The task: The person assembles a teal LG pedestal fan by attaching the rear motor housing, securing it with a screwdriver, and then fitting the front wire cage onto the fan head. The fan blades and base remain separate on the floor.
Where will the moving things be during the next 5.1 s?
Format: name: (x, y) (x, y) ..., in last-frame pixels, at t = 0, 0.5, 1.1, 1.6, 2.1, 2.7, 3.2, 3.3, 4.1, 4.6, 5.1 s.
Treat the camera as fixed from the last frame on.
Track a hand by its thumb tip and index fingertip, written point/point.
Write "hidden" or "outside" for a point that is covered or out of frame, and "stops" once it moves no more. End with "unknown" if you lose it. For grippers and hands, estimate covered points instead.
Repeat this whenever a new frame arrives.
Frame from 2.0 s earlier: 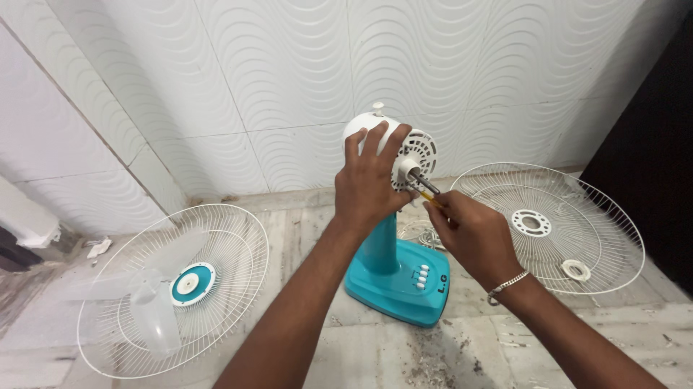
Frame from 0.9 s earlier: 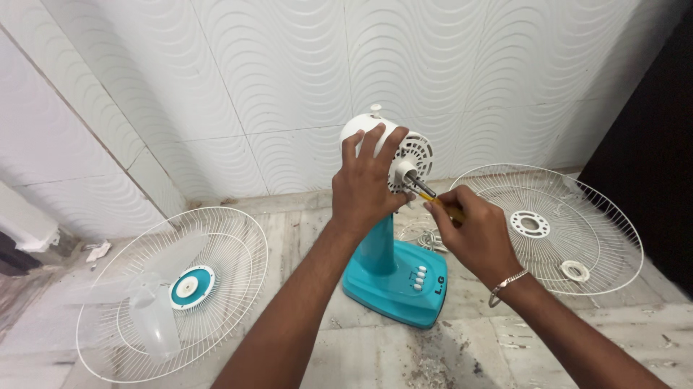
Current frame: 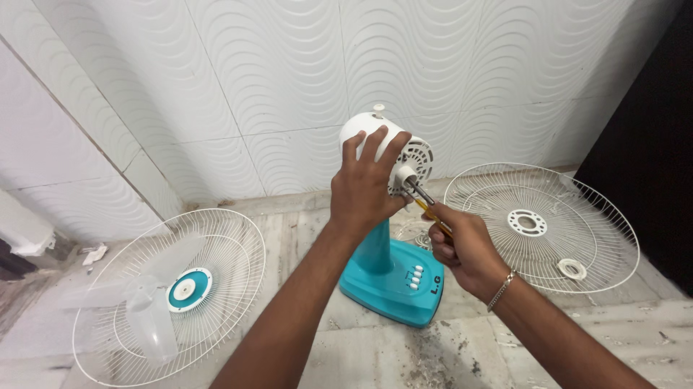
yellow-handled screwdriver: (430, 212) (428, 213) (427, 207) (422, 210) (422, 209) (422, 209) (417, 205) (415, 205) (413, 201) (413, 208) (455, 234)
left hand: (408, 201)/(407, 134) (403, 198)/(399, 133) (401, 200)/(396, 130) (399, 197)/(396, 126) (404, 202)/(393, 129) stops
right hand: (435, 206)/(426, 220) (419, 217)/(436, 216) (428, 198)/(422, 213) (416, 213)/(429, 211) (418, 214)/(431, 209) (420, 215)/(430, 211) (416, 214)/(432, 216) (415, 214)/(431, 217) (418, 198)/(426, 211) (428, 202)/(414, 213) (464, 227)/(451, 241)

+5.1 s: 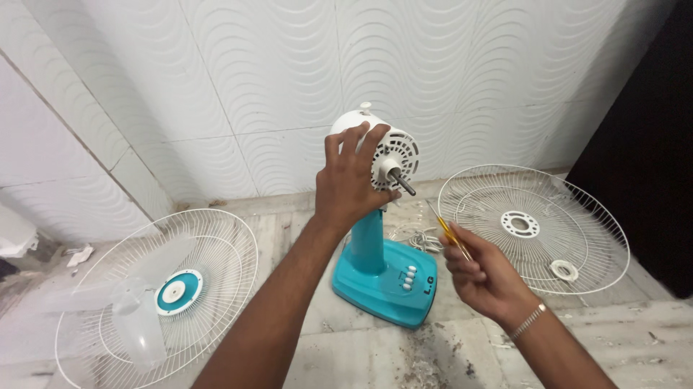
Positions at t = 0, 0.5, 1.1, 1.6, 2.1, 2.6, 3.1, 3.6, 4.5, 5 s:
teal fan body with white motor housing: (368, 227) (368, 226) (368, 227) (365, 230) (365, 231) (357, 230) (354, 232) (355, 234) (372, 244) (384, 244)
yellow-handled screwdriver: (449, 233) (502, 314) (512, 325) (521, 335) stops
left hand: (395, 199)/(385, 127) (393, 201)/(385, 128) (398, 203)/(375, 130) (397, 198)/(372, 132) (398, 189)/(368, 125) (374, 182)/(344, 117) (373, 201)/(338, 124) (378, 164)/(334, 126) (385, 181)/(350, 125) (387, 184)/(356, 132)
right hand: (459, 226)/(446, 240) (502, 317)/(516, 319) (469, 261)/(483, 248) (399, 198)/(410, 196) (387, 189)/(406, 185) (460, 275)/(468, 268) (428, 306)/(442, 301) (415, 315)/(412, 329) (517, 289)/(522, 295) (648, 321)/(652, 320)

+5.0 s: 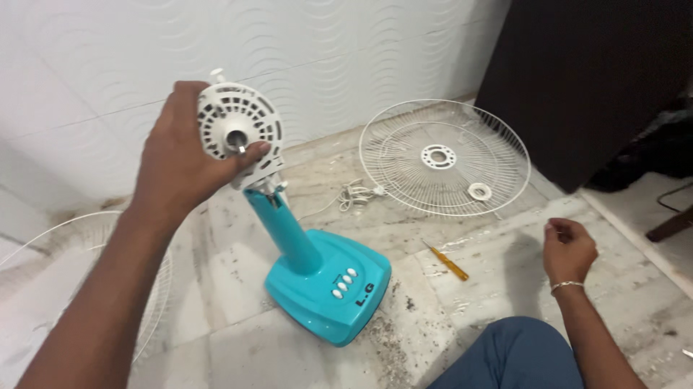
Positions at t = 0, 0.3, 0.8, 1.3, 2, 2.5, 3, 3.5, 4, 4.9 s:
teal fan body with white motor housing: (277, 218) (278, 218) (273, 220) (260, 224) (252, 228) stops
small metal screw: hidden (550, 233) hidden hidden (282, 139) (264, 143) (259, 141) (261, 141) (262, 141) (274, 150)
left hand: (264, 150)/(207, 94) (263, 153)/(209, 82) (265, 156)/(210, 87) (262, 162)/(211, 97) (261, 162)/(207, 101) (262, 157)/(207, 103) (251, 167)/(210, 102) (252, 166)/(209, 101) (253, 167)/(209, 100) (262, 163)/(210, 101)
right hand: (550, 226)/(554, 223) (565, 246)/(569, 240) (553, 240)/(559, 236) (488, 194)/(495, 189) (286, 148)/(288, 130) (266, 145)/(267, 133) (258, 146)/(262, 135) (259, 145)/(264, 133) (257, 142)/(265, 133) (319, 163)/(319, 149)

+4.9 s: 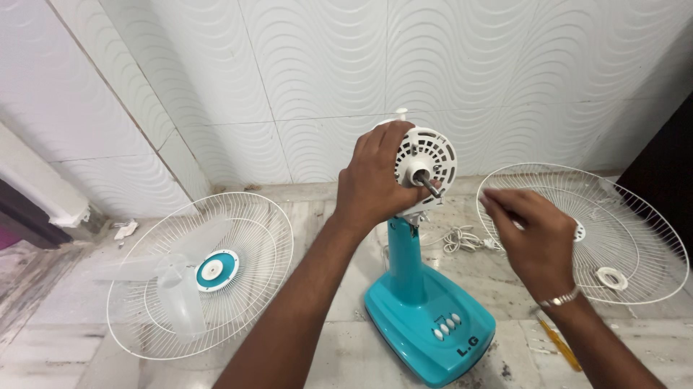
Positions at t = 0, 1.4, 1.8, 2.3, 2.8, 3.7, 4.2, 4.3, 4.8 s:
teal fan body with white motor housing: (404, 241) (409, 247) (409, 246) (412, 245) (413, 248) (415, 248) stops
yellow-handled screwdriver: (557, 340) (542, 332) (539, 310) (576, 231) (533, 213) (491, 225) (493, 228) (494, 227) (512, 219)
small metal screw: (439, 176) (439, 176) (439, 176) (439, 176) (439, 176) (439, 176) (439, 176) (439, 176) (453, 182)
left hand: (434, 188)/(410, 128) (432, 192)/(408, 131) (434, 192)/(409, 129) (435, 192)/(418, 128) (440, 196)/(418, 132) (441, 201)/(423, 137) (441, 203)/(425, 141) (444, 203)/(427, 141) (456, 206)/(435, 140)
right hand: (485, 202)/(489, 189) (541, 339)/(553, 333) (538, 308)/(539, 302) (578, 229)/(584, 217) (521, 219)/(528, 196) (481, 234)/(487, 209) (481, 236)/(488, 213) (484, 235)/(492, 211) (512, 220)/(507, 213)

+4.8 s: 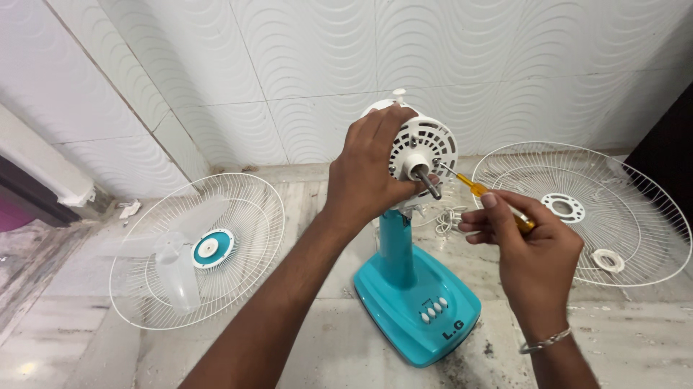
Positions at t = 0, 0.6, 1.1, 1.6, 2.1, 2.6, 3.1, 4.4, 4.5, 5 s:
teal fan body with white motor housing: (396, 230) (399, 228) (395, 228) (395, 228) (396, 228) (392, 232) (384, 239) (383, 241) (382, 241) (388, 238)
yellow-handled screwdriver: (489, 198) (490, 190) (469, 189) (469, 189) (471, 189) (466, 180) (452, 188) (453, 193) (463, 191) (514, 200)
left hand: (435, 184)/(413, 117) (439, 184)/(423, 114) (428, 185)/(403, 115) (427, 183)/(409, 113) (429, 184)/(409, 113) (419, 183)/(412, 112) (415, 186)/(404, 123) (416, 186)/(399, 116) (414, 185)/(400, 116) (417, 191)/(391, 106)
right hand: (490, 199)/(487, 191) (488, 203)/(495, 186) (474, 204)/(478, 186) (474, 205)/(476, 187) (477, 204)/(478, 187) (475, 202)/(473, 182) (456, 213)/(457, 190) (438, 198)/(455, 188) (448, 192)/(458, 182) (495, 208)/(515, 181)

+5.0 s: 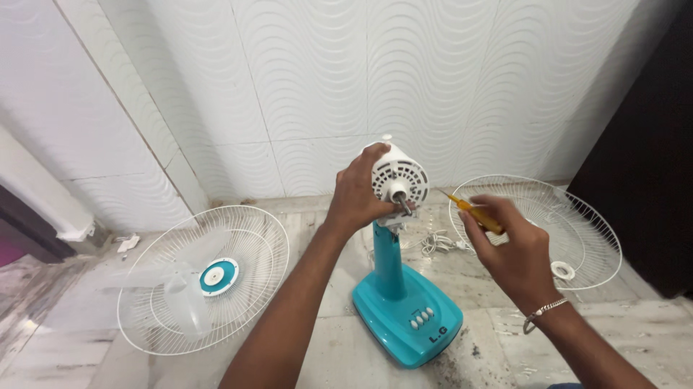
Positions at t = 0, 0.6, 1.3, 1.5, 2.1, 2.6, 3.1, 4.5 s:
yellow-handled screwdriver: (474, 212) (443, 208) (433, 196) (429, 196) (432, 197) (435, 198) (431, 195) (450, 213)
left hand: (407, 210)/(386, 150) (408, 204)/(386, 154) (411, 199)/(377, 153) (411, 199)/(377, 154) (411, 202)/(376, 154) (412, 202)/(377, 154) (409, 201)/(375, 155) (405, 205)/(373, 160)
right hand: (462, 218)/(474, 199) (440, 216)/(443, 203) (441, 214)/(438, 200) (447, 214)/(436, 200) (442, 213)/(439, 201) (442, 213)/(439, 200) (435, 209)/(440, 199) (445, 222)/(444, 203)

